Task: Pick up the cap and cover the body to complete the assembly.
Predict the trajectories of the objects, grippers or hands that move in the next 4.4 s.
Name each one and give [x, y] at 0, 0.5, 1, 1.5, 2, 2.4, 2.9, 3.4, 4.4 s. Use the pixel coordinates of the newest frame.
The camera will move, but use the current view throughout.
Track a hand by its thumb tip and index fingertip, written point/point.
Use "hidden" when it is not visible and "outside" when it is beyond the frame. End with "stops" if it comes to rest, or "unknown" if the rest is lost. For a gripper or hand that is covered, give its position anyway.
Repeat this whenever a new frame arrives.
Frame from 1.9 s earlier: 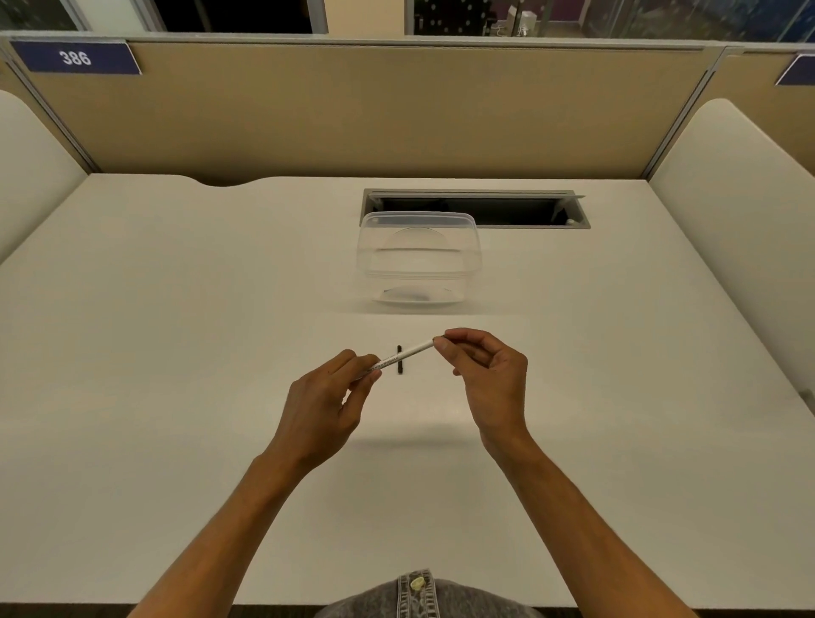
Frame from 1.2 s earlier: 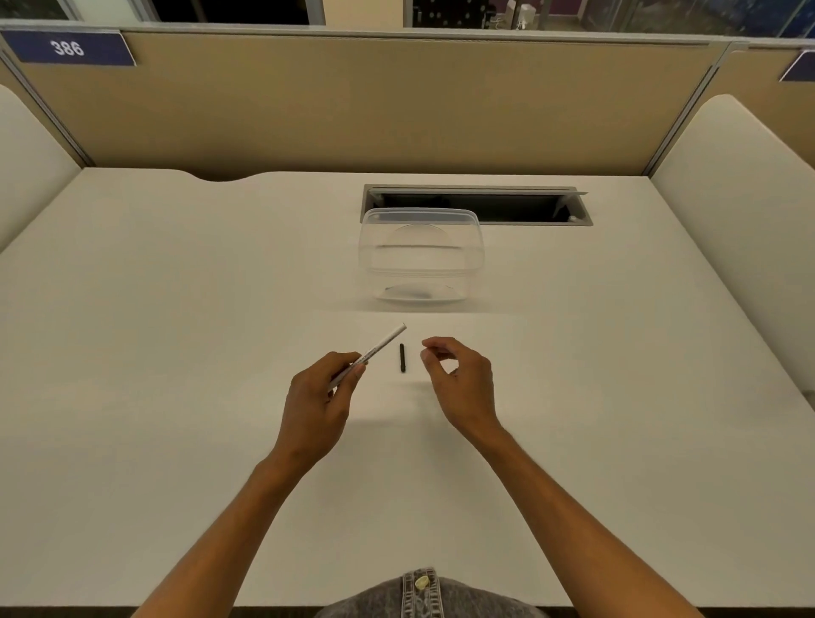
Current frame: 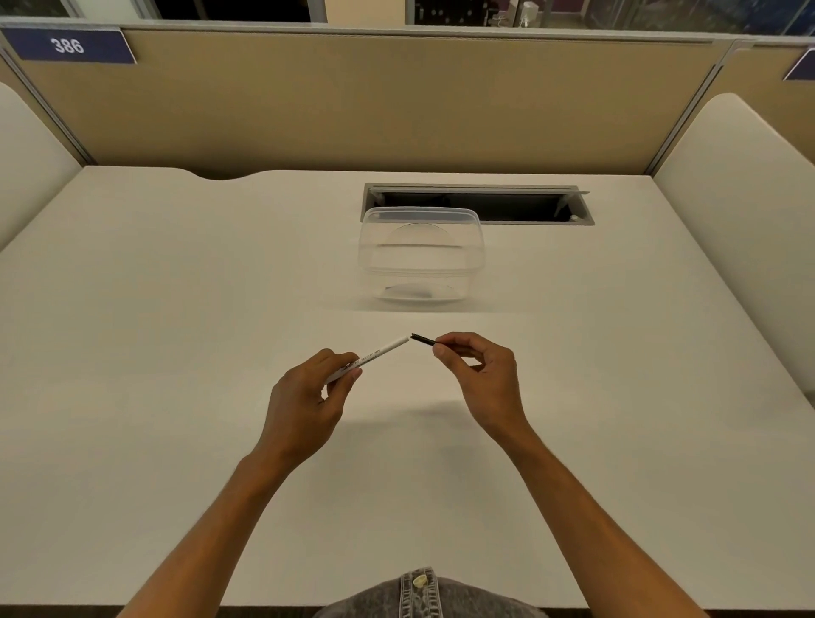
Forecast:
white pen body: [363, 361] [368, 361] [372, 366] [376, 369] [378, 365] [384, 361] [385, 355] stops
left hand: [355, 369]/[359, 366] [359, 370]/[365, 365] [360, 375]/[366, 371] [373, 371]/[372, 376] [379, 367]/[376, 370] [381, 363]/[380, 366] [385, 358]/[378, 369] [389, 358]/[382, 361] [385, 354]/[384, 359]
right hand: [436, 348]/[436, 344] [445, 343]/[442, 340] [442, 342]/[437, 341] [433, 349]/[427, 347] [432, 345]/[427, 350] [435, 335]/[436, 361] [440, 345]/[433, 348] [442, 337]/[450, 371] [439, 340]/[437, 350]

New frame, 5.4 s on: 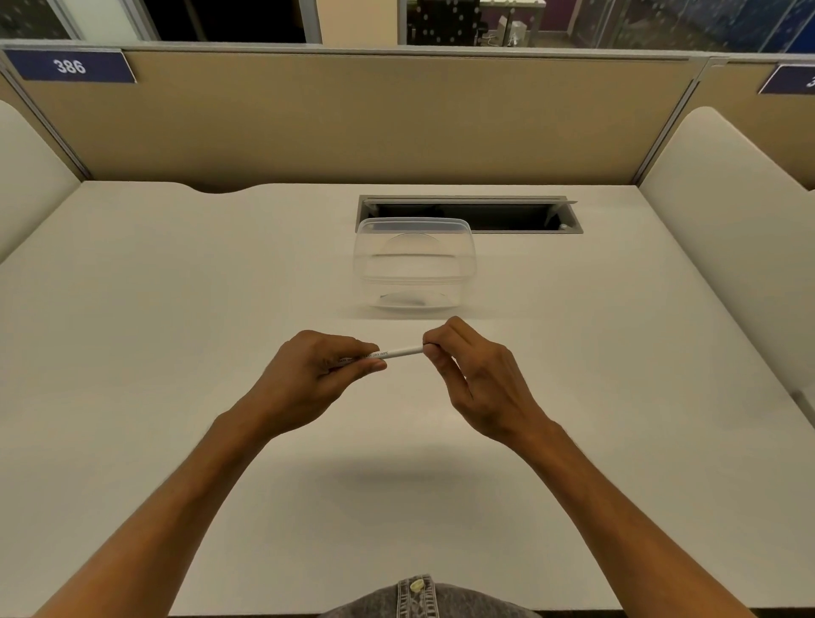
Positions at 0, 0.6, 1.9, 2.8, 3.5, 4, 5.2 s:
right hand: [433, 342]/[429, 347] [435, 334]/[443, 374] [442, 346]/[440, 357] [444, 342]/[440, 366] [441, 341]/[442, 362] [439, 337]/[440, 361] [446, 346]/[449, 353]

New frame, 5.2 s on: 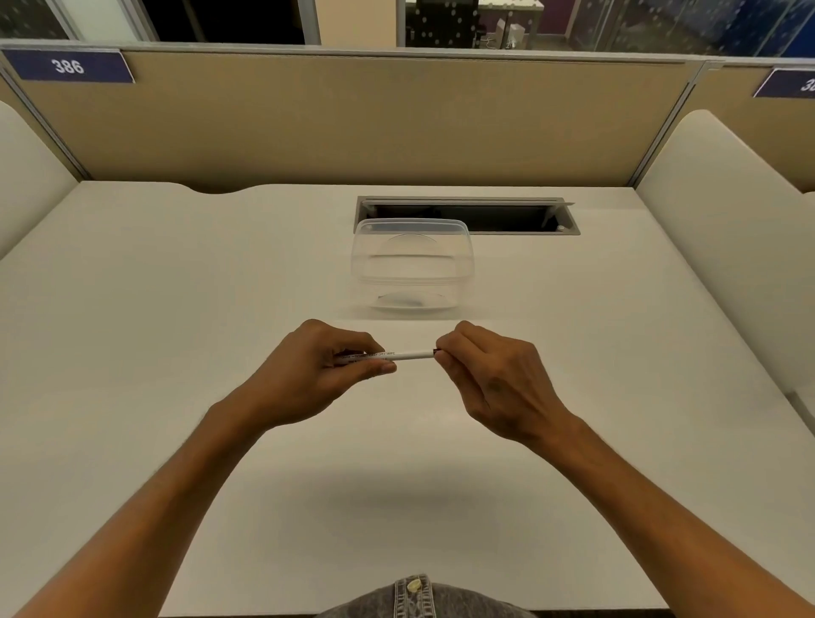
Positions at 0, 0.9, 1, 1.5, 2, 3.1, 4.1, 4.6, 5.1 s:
left hand: [393, 361]/[388, 368] [389, 363]/[376, 357] [389, 362]/[376, 358] [393, 357]/[392, 360] [388, 356]/[378, 357] [387, 353]/[380, 351] [382, 353]/[371, 351] [387, 360]/[379, 364] [387, 359]/[371, 365]
right hand: [443, 346]/[446, 353] [441, 353]/[463, 374] [441, 352]/[463, 375] [442, 339]/[446, 353] [436, 333]/[453, 372] [438, 329]/[449, 366] [434, 336]/[446, 367] [432, 348]/[441, 364] [428, 342]/[443, 376]

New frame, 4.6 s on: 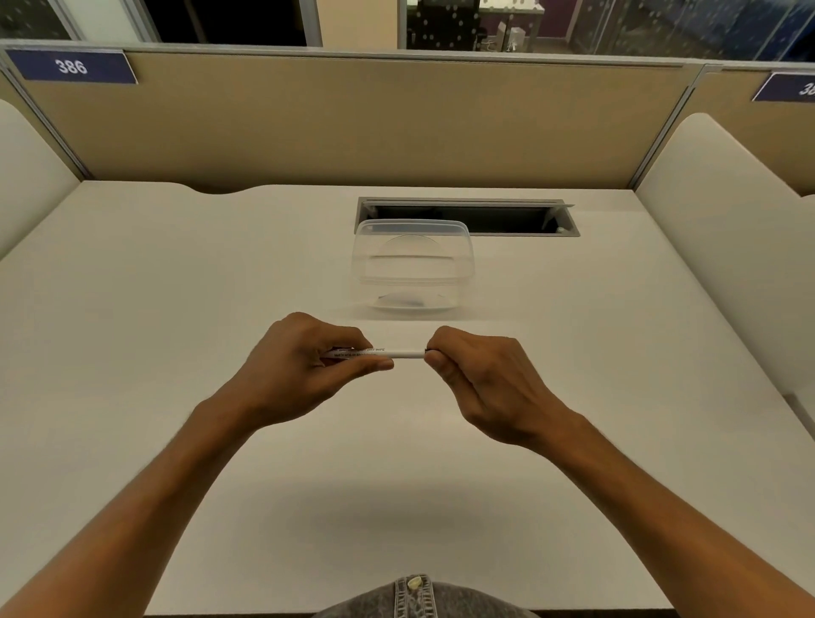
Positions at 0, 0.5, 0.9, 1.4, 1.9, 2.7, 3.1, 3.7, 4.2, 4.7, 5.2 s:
left hand: [388, 359]/[379, 363] [387, 358]/[372, 364] [389, 358]/[377, 369] [394, 356]/[369, 362] [394, 358]/[365, 373] [390, 344]/[355, 358] [390, 350]/[367, 361] [400, 356]/[375, 368] [397, 361]/[376, 368] [400, 358]/[372, 365] [394, 360]/[369, 366]
right hand: [432, 347]/[441, 363] [428, 341]/[443, 375] [427, 346]/[435, 358] [433, 332]/[455, 371] [436, 343]/[443, 355] [434, 334]/[437, 338] [431, 335]/[439, 351] [439, 335]/[444, 348] [437, 341]/[453, 371] [439, 335]/[446, 364] [436, 338]/[455, 373]

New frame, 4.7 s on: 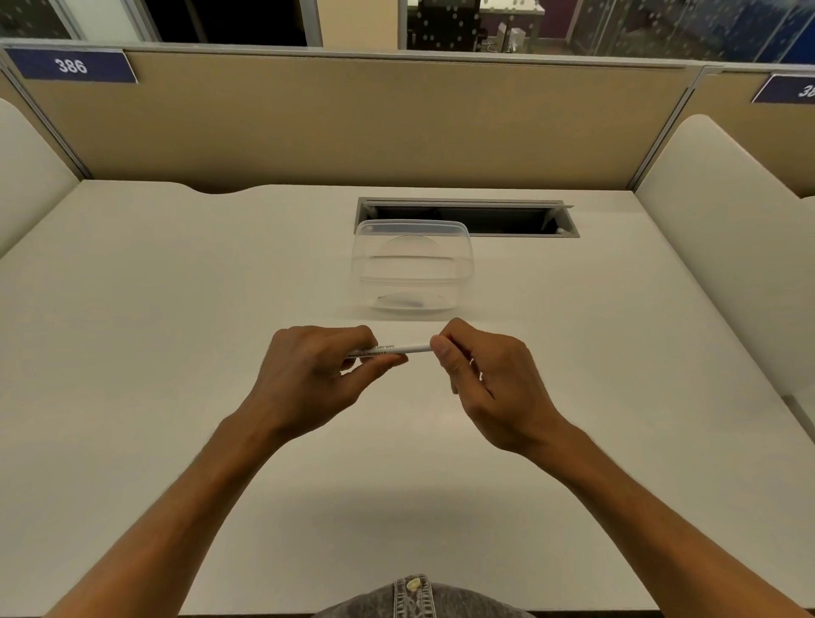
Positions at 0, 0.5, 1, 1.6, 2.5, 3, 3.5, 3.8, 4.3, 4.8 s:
white pen body: [383, 349] [380, 353] [386, 342] [397, 349] [434, 352] [441, 357] [439, 348] [439, 353] [439, 363] [432, 341]
small black pen cap: hidden hidden hidden hidden [458, 288] [444, 328] [447, 327] [448, 327] [450, 326] [469, 348]
left hand: [400, 358]/[371, 366] [393, 361]/[368, 366] [402, 354]/[372, 355] [380, 355]/[396, 359] [399, 387]/[407, 380] [360, 409]/[345, 377] stops
right hand: [438, 336]/[446, 365] [435, 338]/[454, 374] [439, 333]/[438, 356] [446, 323]/[445, 330] [456, 302]/[432, 303] [447, 316]/[450, 353] [439, 329]/[441, 362] [427, 330]/[424, 367] [439, 331]/[431, 352] [446, 341]/[442, 342]

